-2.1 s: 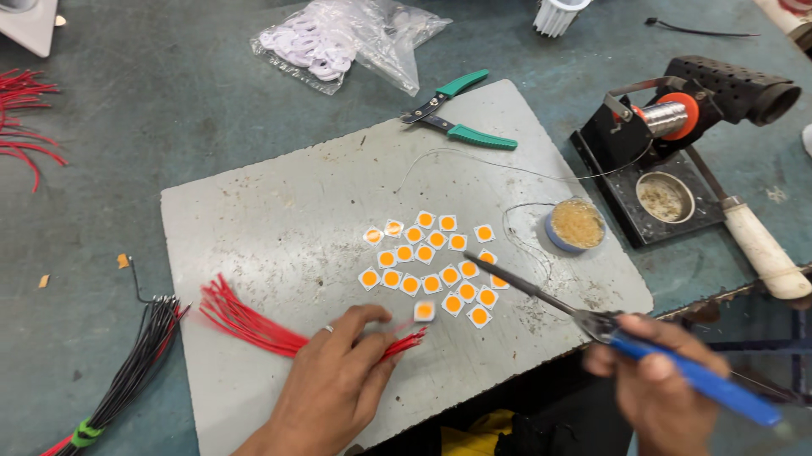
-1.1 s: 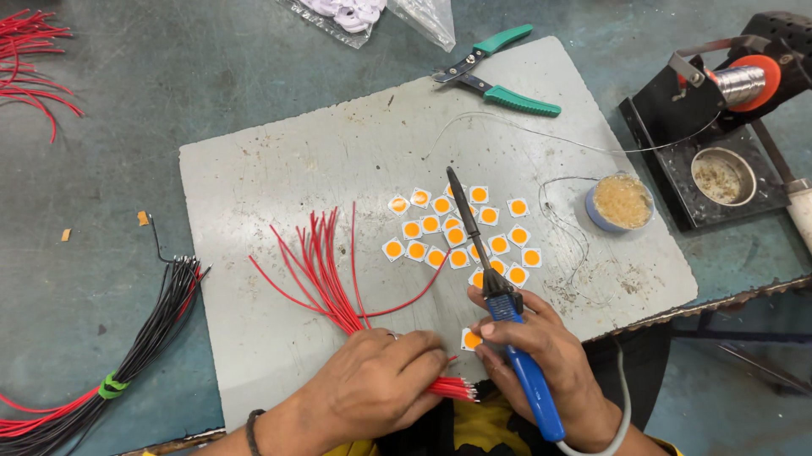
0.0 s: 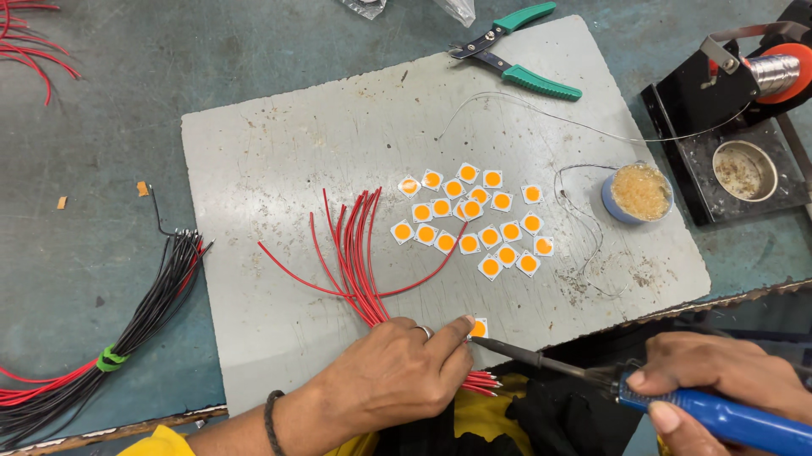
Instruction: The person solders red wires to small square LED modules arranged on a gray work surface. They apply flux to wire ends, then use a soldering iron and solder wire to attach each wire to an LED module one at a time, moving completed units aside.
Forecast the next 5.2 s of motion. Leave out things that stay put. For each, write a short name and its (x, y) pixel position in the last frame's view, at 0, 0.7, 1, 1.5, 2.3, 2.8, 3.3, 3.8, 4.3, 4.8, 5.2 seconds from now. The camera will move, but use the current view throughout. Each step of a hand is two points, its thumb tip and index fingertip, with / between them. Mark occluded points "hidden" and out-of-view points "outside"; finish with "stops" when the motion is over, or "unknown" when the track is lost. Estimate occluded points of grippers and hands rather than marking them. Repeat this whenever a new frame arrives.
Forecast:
blue-handled soldering iron: (641, 390) (631, 403) (641, 399) (636, 399) outside (782, 345) (763, 341) (526, 268) (536, 270) (540, 285) (633, 310)
bunch of red wires: (372, 310) (370, 309) (372, 310) (373, 311) (361, 306) (367, 308) (316, 260) (350, 271) (361, 284) (375, 280) (372, 266)
square orange LED module: (477, 329) (478, 328) (477, 329) (478, 329) (468, 331) (471, 328) (437, 223) (434, 205) stops
square orange LED module: hidden hidden hidden hidden hidden hidden hidden (494, 268) (497, 295) (494, 305) (493, 303)
left hand: (448, 366)/(433, 360) (448, 364)/(437, 359) (451, 363)/(440, 356) (449, 363)/(443, 353) (441, 348)/(433, 347) (442, 346)/(435, 341) (421, 284)/(421, 259) (445, 327)/(450, 305) (450, 348)/(444, 330) (459, 350)/(459, 322) (451, 339)/(457, 312)
right hand: (653, 405)/(650, 383) (624, 415)/(621, 392) (639, 414)/(634, 391) (632, 407)/(628, 384) outside (796, 342)/(779, 325) outside/(788, 325) (518, 294)/(514, 274) (503, 309)/(516, 278) (504, 318)/(522, 289) (626, 340)/(634, 294)

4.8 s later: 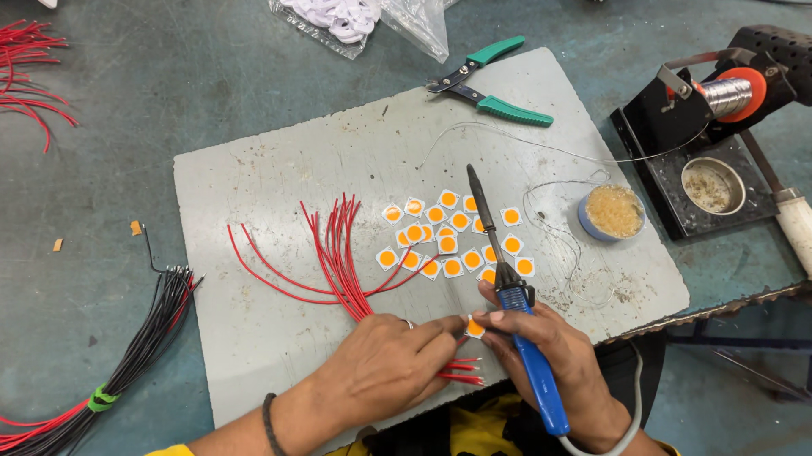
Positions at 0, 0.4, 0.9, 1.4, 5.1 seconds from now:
blue-handled soldering iron: (516, 307) (605, 328) (637, 372) (633, 372) (579, 259)
bunch of red wires: (359, 308) (357, 294) (360, 299) (364, 302) (234, 395)
square orange LED module: (475, 328) (475, 326) (477, 326) (477, 324) (374, 319)
left hand: (444, 374)/(442, 346) (436, 363)/(439, 337) (442, 366)/(438, 341) (439, 355)/(435, 346) (343, 386)/(356, 355)
right hand: (485, 341)/(498, 312) (599, 358)/(605, 313) (664, 390)/(646, 360) (647, 391)/(631, 363) (547, 280)/(558, 252)

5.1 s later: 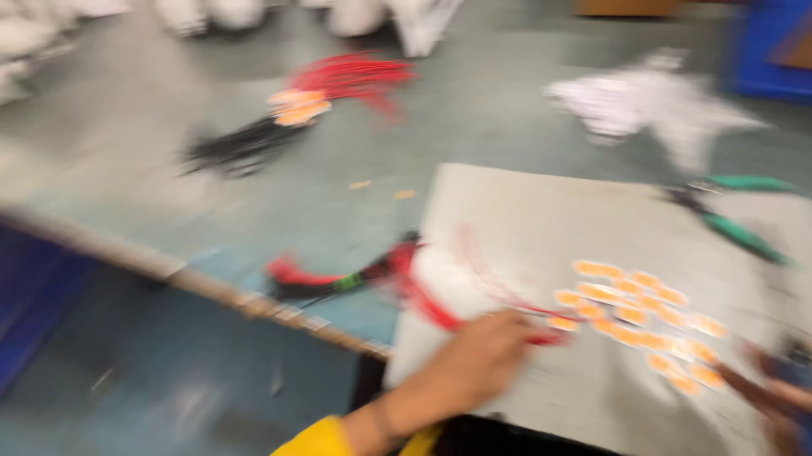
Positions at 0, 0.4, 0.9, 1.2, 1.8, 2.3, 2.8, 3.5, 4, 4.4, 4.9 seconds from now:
blue-handled soldering iron: (789, 380) (657, 285) (670, 272) (745, 297) (601, 256) (591, 293) (680, 375) (626, 345) (737, 401) (720, 398) outside
bunch of red wires: (444, 317) (381, 272) (433, 256) (450, 248) (433, 265) (440, 282) (451, 277) (487, 290) stops
square orange LED module: (595, 294) (595, 294) (595, 294) (590, 290) (481, 161) stops
square orange LED module: hidden hidden hidden (624, 307) (366, 178) stops
square orange LED module: (562, 324) (479, 239) (483, 229) (483, 229) (516, 208) (531, 205) stops
square orange LED module: hidden hidden hidden hidden (576, 288) (564, 311) (589, 352) (592, 355) stops
left hand: (519, 355)/(539, 340) (458, 274)/(462, 258) (525, 295)/(528, 262) (529, 272)/(531, 262) (505, 283)/(521, 263) (510, 320)/(526, 305) (527, 341)/(532, 330) (553, 368)/(564, 350) (554, 367)/(568, 353) (559, 370)/(575, 358) (558, 368)/(568, 354)
right hand: (737, 386)/(766, 362) (642, 336)/(639, 285) (627, 309)/(654, 274) (685, 337)/(725, 301) (597, 298)/(588, 257) (595, 346)/(582, 299) (657, 394)/(669, 362) (603, 375)/(617, 344) (698, 407)/(739, 378) (691, 409)/(720, 373) outside

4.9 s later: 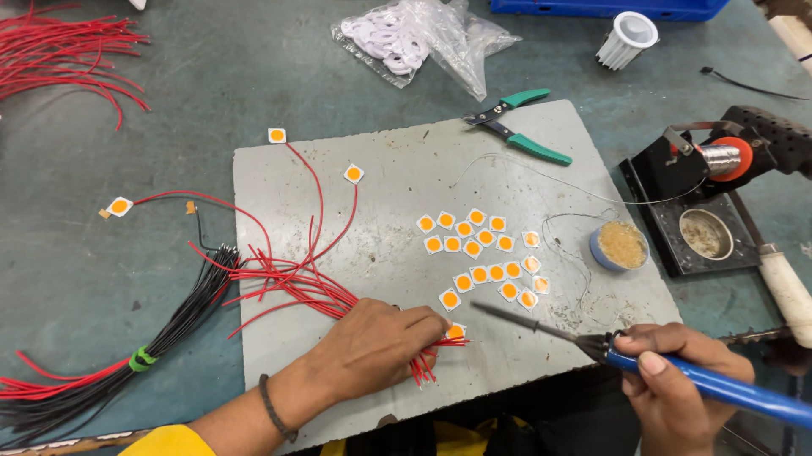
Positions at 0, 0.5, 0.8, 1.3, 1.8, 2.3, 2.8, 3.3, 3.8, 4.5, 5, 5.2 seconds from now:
blue-handled soldering iron: (634, 362) (606, 364) (604, 370) (601, 375) (602, 376) (635, 335) (486, 279) (496, 285) (595, 307) (612, 355) stops
bunch of red wires: (330, 298) (334, 298) (335, 298) (334, 298) (334, 298) (332, 299) (293, 273) (328, 293) (336, 284) stops
square orange LED module: (454, 332) (455, 330) (455, 330) (454, 330) (454, 330) (455, 332) (421, 237) (434, 249) stops
square orange LED module: (449, 299) (449, 299) (449, 299) (449, 299) (449, 299) (449, 299) (455, 298) (467, 313) stops
left hand: (427, 352)/(431, 335) (431, 354)/(429, 336) (429, 353)/(429, 337) (423, 352)/(429, 336) (420, 349)/(427, 336) (427, 355)/(429, 340) (392, 287)/(399, 265) (412, 344)/(432, 313) (437, 336)/(440, 325) (432, 334)/(444, 316) (432, 336)/(444, 318) (432, 340)/(437, 321)
right hand: (647, 357)/(629, 340) (604, 357)/(588, 349) (590, 369)/(579, 359) (584, 383)/(577, 367) (588, 383)/(579, 367) (647, 334)/(634, 315) (500, 327)/(479, 299) (485, 318)/(489, 301) (583, 345)/(600, 303) (618, 359)/(608, 341) (601, 362)/(592, 341) (608, 364)/(598, 343)

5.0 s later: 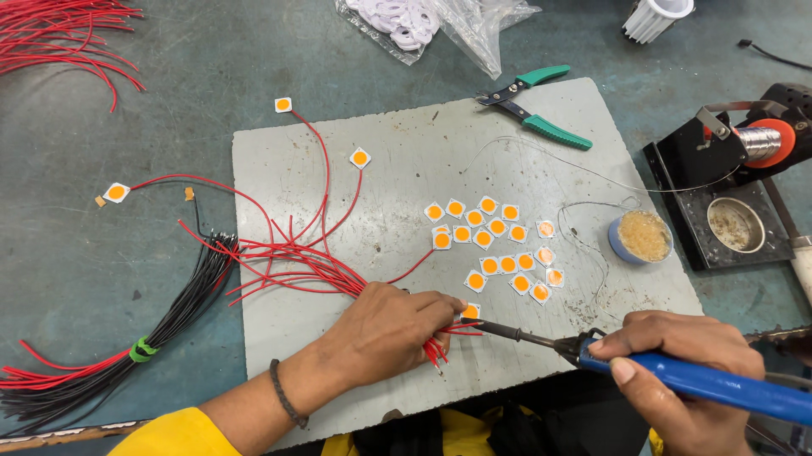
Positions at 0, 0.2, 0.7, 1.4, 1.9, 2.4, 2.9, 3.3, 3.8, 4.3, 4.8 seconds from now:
blue-handled soldering iron: (628, 362) (631, 366) (627, 370) (633, 368) outside outside outside (693, 337) (684, 335) (684, 334) (628, 328)
bunch of red wires: (336, 275) (336, 276) (337, 276) (336, 275) (342, 275) (346, 275) (325, 259) (309, 249) (339, 250) (361, 226) (361, 221)
square orange LED module: (471, 312) (470, 312) (470, 312) (470, 313) (468, 313) (465, 313) (443, 260) (441, 221) (449, 230) stops
left hand: (440, 333)/(452, 314) (439, 336)/(444, 318) (440, 338)/(450, 314) (440, 338)/(453, 313) (436, 332)/(440, 321) (435, 329)/(435, 321) (423, 289)/(422, 277) (404, 259)/(415, 234) (449, 288)/(464, 266) (458, 283)/(462, 269) (446, 287)/(457, 270)
right hand: (621, 368)/(612, 344) (629, 370)/(619, 346) (619, 375)/(610, 352) (633, 375)/(624, 348) outside outside outside (749, 365)/(735, 362) (730, 352)/(729, 342) (744, 350)/(730, 350) (655, 338)/(648, 315)

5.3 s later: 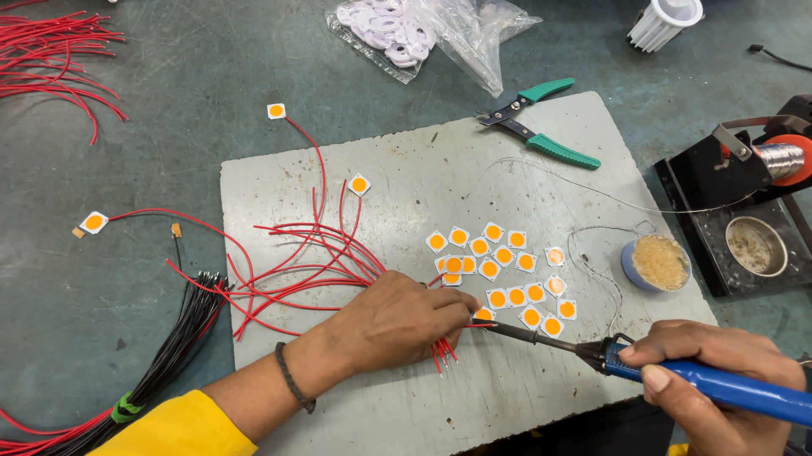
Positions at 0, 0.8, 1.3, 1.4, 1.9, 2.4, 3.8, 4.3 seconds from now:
blue-handled soldering iron: (637, 365) (640, 361) (641, 360) (645, 358) (658, 353) (656, 338) (694, 369) (545, 350)
bunch of red wires: (358, 261) (358, 263) (358, 262) (357, 262) (357, 261) (219, 301) (340, 351) (332, 348)
square orange LED module: (275, 111) (275, 111) (275, 111) (275, 111) (275, 111) (277, 111) (298, 121) (298, 121)
square orange LED module: (94, 223) (94, 223) (94, 223) (94, 223) (94, 223) (51, 214) (82, 238) (82, 238)
square orange LED module: (358, 185) (358, 185) (358, 185) (358, 185) (358, 185) (353, 193) (343, 193) (343, 193)
square orange LED module: (452, 277) (452, 277) (452, 277) (452, 277) (452, 277) (369, 232) (409, 188) (409, 188)
square orange LED module: (453, 265) (453, 265) (453, 265) (453, 265) (453, 265) (365, 222) (420, 180) (420, 180)
square orange LED module: (483, 315) (484, 316) (482, 317) (483, 317) (482, 318) (363, 278) (501, 334) (501, 334)
square orange LED module: (497, 298) (497, 298) (497, 298) (497, 298) (497, 298) (497, 298) (491, 368) (495, 374)
left hand: (439, 328)/(457, 316) (440, 333)/(453, 321) (442, 329)/(456, 318) (443, 329)/(457, 318) (439, 332)/(453, 318) (344, 306)/(339, 297) (465, 413)/(480, 383) (454, 398)/(450, 389)
right hand: (651, 373)/(643, 355) (657, 373)/(647, 347) (665, 376)/(652, 351) (671, 371)/(661, 346) (700, 367)/(689, 351) (710, 351)/(696, 339) (763, 398)/(744, 387) (519, 400)/(532, 375)

